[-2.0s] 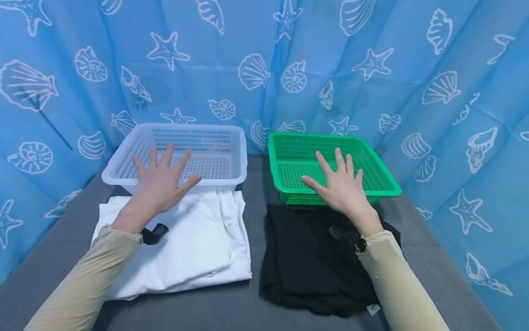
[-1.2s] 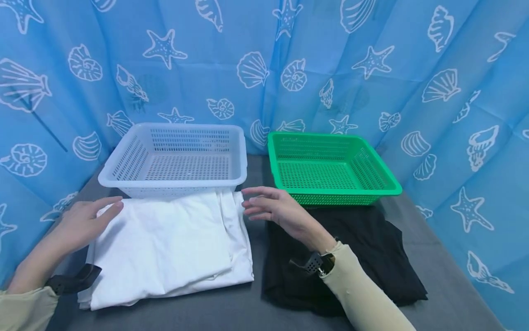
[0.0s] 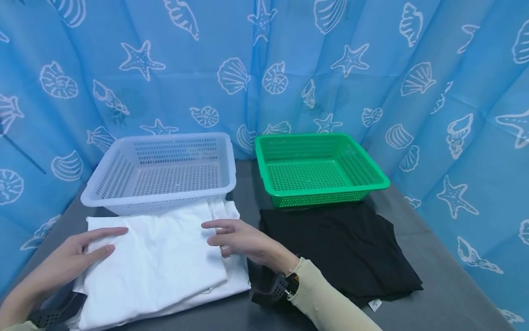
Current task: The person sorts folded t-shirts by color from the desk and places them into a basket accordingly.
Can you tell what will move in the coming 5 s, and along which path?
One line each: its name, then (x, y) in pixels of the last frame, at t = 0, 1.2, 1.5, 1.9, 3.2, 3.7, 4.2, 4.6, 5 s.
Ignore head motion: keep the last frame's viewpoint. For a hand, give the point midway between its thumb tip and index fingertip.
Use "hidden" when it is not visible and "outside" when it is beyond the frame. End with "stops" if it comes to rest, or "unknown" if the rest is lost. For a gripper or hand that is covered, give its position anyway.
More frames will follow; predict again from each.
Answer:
folded white t-shirt: (155, 263) (151, 261) (149, 260) (146, 260) (162, 248) (169, 207) (178, 173) (173, 163) (175, 176)
left hand: (129, 237) (126, 234) (122, 233) (118, 234) (129, 229) (128, 186) (142, 154) (143, 141) (141, 147)
right hand: (209, 234) (197, 248) (202, 250) (201, 245) (212, 228) (224, 186) (225, 157) (216, 151) (211, 153)

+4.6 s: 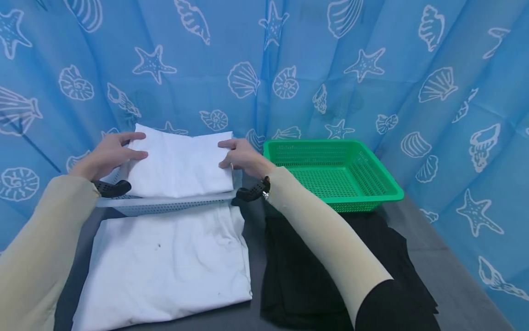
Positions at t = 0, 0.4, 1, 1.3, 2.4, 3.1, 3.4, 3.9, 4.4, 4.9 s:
folded white t-shirt: (181, 165) (182, 179) stops
white t-shirt with small dark spot: (167, 260) (167, 260) (167, 260) (167, 260) (167, 260) (167, 260) (151, 263) (149, 259) (151, 258) (154, 258)
left hand: (152, 144) (151, 149) (143, 205) (131, 217) (131, 238) (128, 244) (129, 243) (121, 239) (133, 245) (134, 247)
right hand: (224, 155) (219, 156) (240, 210) (241, 218) (225, 226) (220, 240) (222, 242) (220, 247) (220, 240) (214, 249)

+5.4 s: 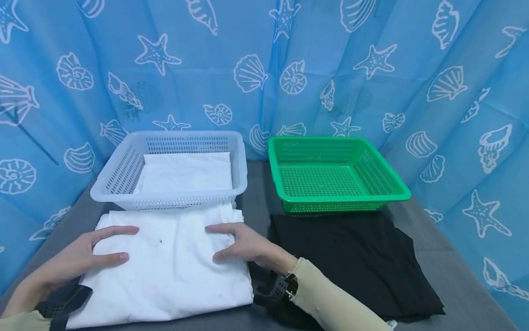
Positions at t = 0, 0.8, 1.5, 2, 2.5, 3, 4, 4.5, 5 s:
left hand: (139, 240) (136, 239) (130, 237) (130, 237) (130, 234) (139, 242) (138, 237) (148, 245) (140, 235)
right hand: (214, 245) (220, 244) (225, 240) (220, 245) (225, 242) (227, 242) (231, 240) (231, 240) (237, 234)

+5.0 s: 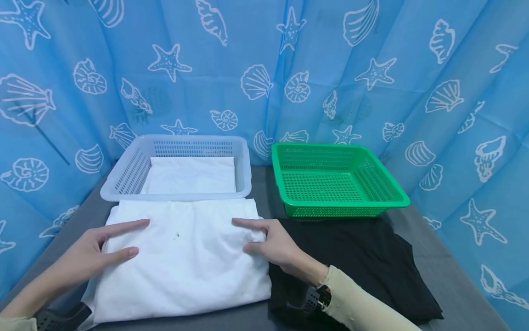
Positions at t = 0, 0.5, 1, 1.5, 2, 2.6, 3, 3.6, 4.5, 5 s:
white t-shirt with small dark spot: (183, 255) (191, 240) (190, 192) (184, 148) (180, 152) (190, 171) stops
left hand: (149, 234) (145, 219) (140, 173) (140, 124) (146, 129) (154, 163) (144, 201) (136, 218) (148, 236) (153, 237)
right hand: (242, 235) (253, 225) (252, 183) (241, 142) (229, 148) (245, 170) (253, 198) (243, 218) (236, 235) (237, 237)

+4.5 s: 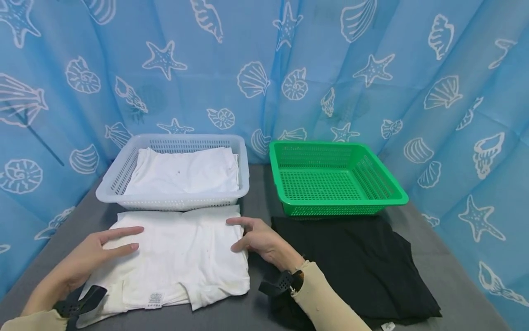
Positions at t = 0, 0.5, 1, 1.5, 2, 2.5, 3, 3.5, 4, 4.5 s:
off-white t-shirt with neck label: (172, 259) (176, 260) (176, 259) (179, 258) (188, 249) (193, 249) (188, 230) (172, 177) (173, 133) (177, 161)
left hand: (145, 237) (150, 238) (150, 236) (152, 234) (154, 231) (154, 227) (139, 210) (130, 158) (134, 115) (147, 143)
right hand: (234, 235) (235, 237) (235, 237) (236, 236) (251, 229) (259, 220) (259, 206) (246, 159) (241, 130) (234, 153)

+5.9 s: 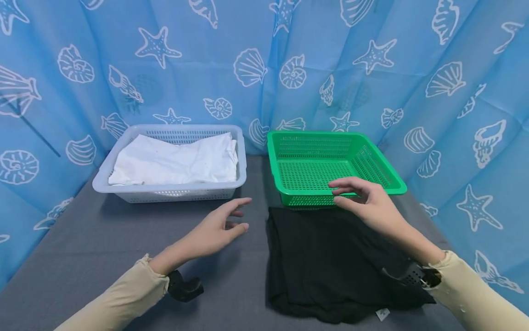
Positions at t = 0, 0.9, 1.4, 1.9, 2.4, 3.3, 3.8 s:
left hand: (256, 211) (287, 226) (290, 227) (291, 225) (293, 227) (295, 233) (295, 237)
right hand: (337, 192) (388, 215) (398, 221) (386, 216) (386, 217) (382, 234) (386, 233)

